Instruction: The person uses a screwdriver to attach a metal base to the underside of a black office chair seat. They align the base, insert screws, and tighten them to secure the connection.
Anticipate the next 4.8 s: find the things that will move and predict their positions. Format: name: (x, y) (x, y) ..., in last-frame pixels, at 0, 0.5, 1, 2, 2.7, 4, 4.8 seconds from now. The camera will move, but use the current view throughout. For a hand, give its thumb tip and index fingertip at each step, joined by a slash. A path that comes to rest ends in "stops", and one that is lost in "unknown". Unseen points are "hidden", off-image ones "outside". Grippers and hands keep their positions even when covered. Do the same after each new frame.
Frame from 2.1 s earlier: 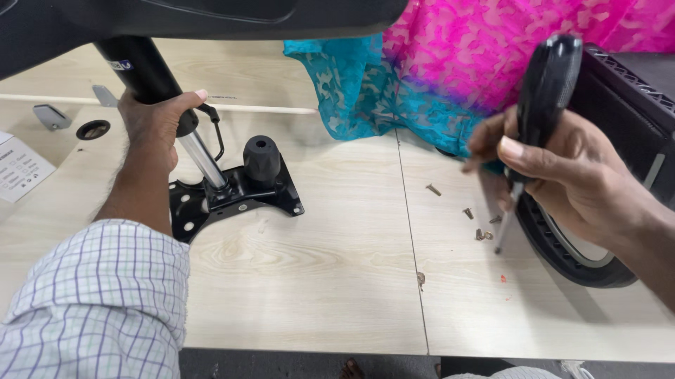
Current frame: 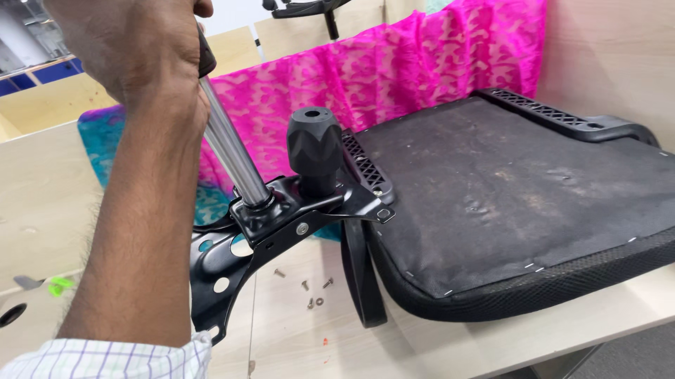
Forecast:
chair base with metal mounting plate and gas lift: (259, 202) (257, 180) (310, 157) (392, 121) (432, 112) (421, 119) (425, 122)
black-handled screwdriver: hidden (529, 7) (434, 121) (514, 176) (544, 166) (456, 48) (466, 54)
left hand: (186, 1)/(146, 2) outside outside outside outside (398, 182)/(370, 164) (418, 198)/(407, 189)

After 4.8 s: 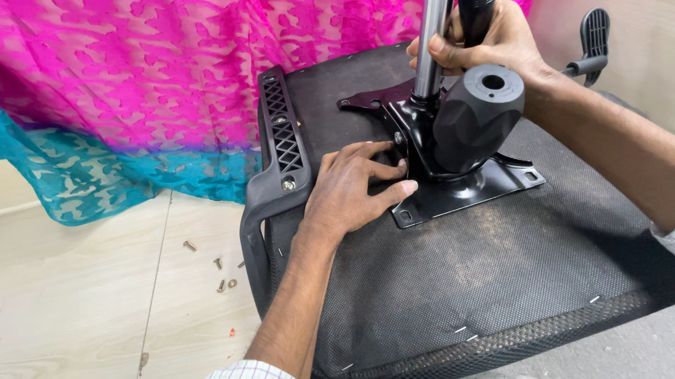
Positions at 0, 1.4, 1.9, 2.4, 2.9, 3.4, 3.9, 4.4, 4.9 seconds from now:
chair base with metal mounting plate and gas lift: (424, 103) (429, 104) (431, 100) (428, 105) (432, 105) stops
black-handled screwdriver: (475, 21) (479, 19) (498, 8) (558, 83) (532, 83) (508, 73) (565, 90) (575, 94) (571, 88)
left hand: (415, 190)/(402, 177) (414, 205)/(404, 180) (415, 207)/(404, 178) (411, 201)/(404, 176) (414, 193)/(405, 198) (414, 193)/(404, 199) (421, 195)/(400, 188) (421, 195)/(415, 197) (422, 191)/(414, 199)
right hand: (427, 45)/(426, 47) (436, 49)/(460, 61) (469, 14)/(471, 37) (521, 113)/(548, 109) (510, 104)/(515, 95) (487, 99)/(508, 100) (516, 110)/(509, 94) (501, 140)/(559, 140) (498, 142)/(549, 133)

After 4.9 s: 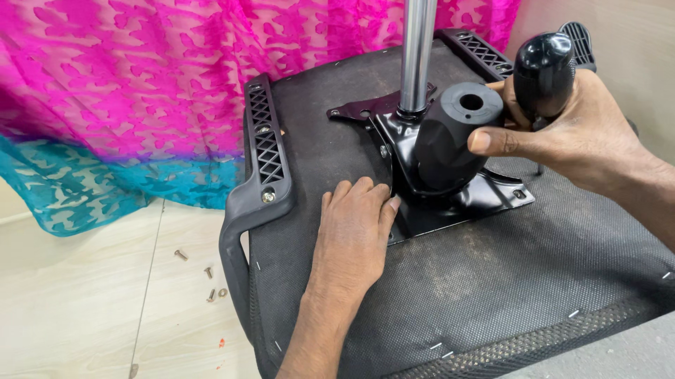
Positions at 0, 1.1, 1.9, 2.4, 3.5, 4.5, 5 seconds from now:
chair base with metal mounting plate and gas lift: (411, 116) (414, 121) (412, 118) (411, 112) (392, 138) stops
black-handled screwdriver: (542, 97) (550, 100) (563, 84) (557, 139) (572, 212) (596, 243) (592, 226)
left hand: (398, 199)/(391, 207) (402, 214)/(391, 204) (397, 207)/(392, 188) (394, 200)/(392, 187) (214, 309)/(196, 297) (217, 295)/(204, 294) (229, 288)/(222, 292)
right hand: (473, 151)/(522, 142) (483, 153)/(533, 133) (535, 96)/(531, 100) (522, 179)/(537, 158) (515, 243)/(524, 207) (539, 276)/(559, 241) (540, 260)/(563, 235)

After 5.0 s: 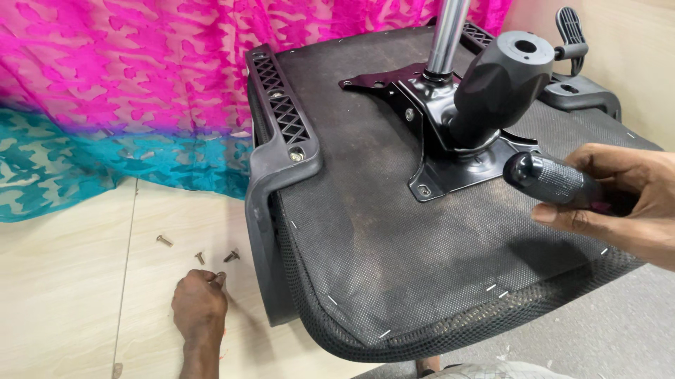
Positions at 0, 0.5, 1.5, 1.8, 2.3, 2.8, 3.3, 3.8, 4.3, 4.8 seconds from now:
black-handled screwdriver: (591, 192) (547, 183) (506, 164) (506, 154) (530, 129) (499, 152) (497, 152) (448, 174) (466, 175) (491, 229)
metal washer: (220, 276) (214, 281) (150, 267) (226, 227) (450, 202) (456, 205) (450, 201) (415, 204) (416, 204) (412, 210)
left hand: (220, 274)/(212, 280) (216, 282)/(208, 289) (162, 256)/(160, 259) (236, 217)/(234, 221) (448, 204)/(436, 209) (462, 214)/(451, 217) (451, 201)/(445, 211) (390, 175)/(395, 179) (385, 175)/(392, 181) (406, 183)/(407, 182)
right hand: (544, 226)/(563, 203) (507, 218)/(521, 186) (468, 194)/(480, 168) (471, 181)/(477, 152) (476, 167)/(506, 163) (452, 199)/(486, 190) (455, 201)/(489, 187) (413, 203)/(428, 192) (423, 209)/(430, 191) (502, 252)/(432, 206)

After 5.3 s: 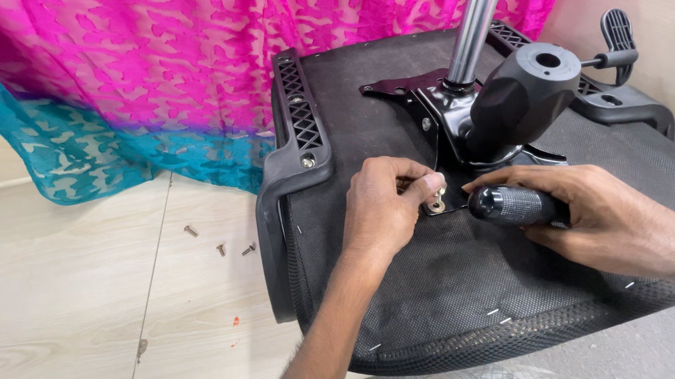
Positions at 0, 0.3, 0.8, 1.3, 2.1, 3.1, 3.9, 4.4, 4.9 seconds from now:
black-handled screwdriver: (543, 208) (562, 191) (561, 176) (555, 117) (524, 25) (513, 25) (485, 56) (482, 59) (482, 67)
left hand: (439, 177)/(437, 185) (440, 184)/(434, 190) (442, 180)/(434, 198) (441, 195)/(437, 197) (448, 205)/(438, 195) (452, 218)/(440, 207) (449, 210)/(438, 200) (447, 209)/(437, 205) (447, 205)/(436, 206)
right hand: (518, 239)/(471, 190) (533, 221)/(496, 178) (529, 210)/(509, 187) (553, 144)/(527, 109) (518, 55)/outside (503, 66)/outside (478, 89)/(465, 28) (459, 101)/(468, 47) (463, 109)/(462, 57)

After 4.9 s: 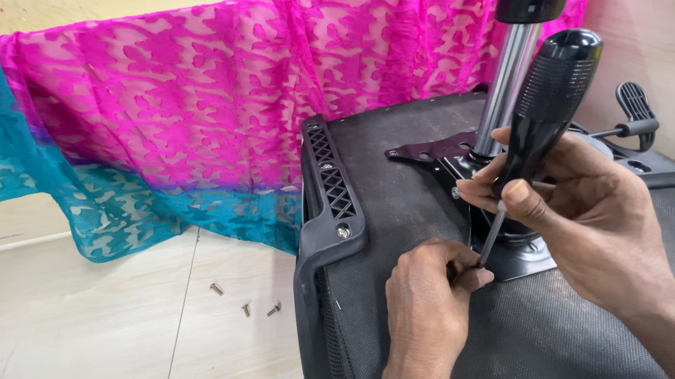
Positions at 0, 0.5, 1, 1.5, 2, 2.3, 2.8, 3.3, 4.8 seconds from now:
black-handled screwdriver: (524, 153) (537, 164) (523, 161) (504, 159) (539, 162) (522, 155) (531, 174) (513, 165) (507, 164)
metal screw: (478, 267) (482, 278) (472, 283) (479, 273) (476, 273) (476, 270) (471, 275) (479, 273) hidden
left hand: (489, 276)/(476, 276) (487, 286)/(480, 279) (508, 302)/(473, 272) (492, 279)/(476, 274) (495, 280)/(477, 279) (491, 275)/(475, 272) (495, 282)/(475, 276) (488, 277)/(479, 268) (493, 265)/(477, 271)
right hand: (507, 192)/(501, 139) (515, 213)/(509, 163) (486, 217)/(512, 162) (509, 203)/(482, 178) (500, 210)/(506, 157) (520, 186)/(494, 151) (501, 229)/(492, 176) (505, 214)/(491, 165) (488, 232)/(494, 196)

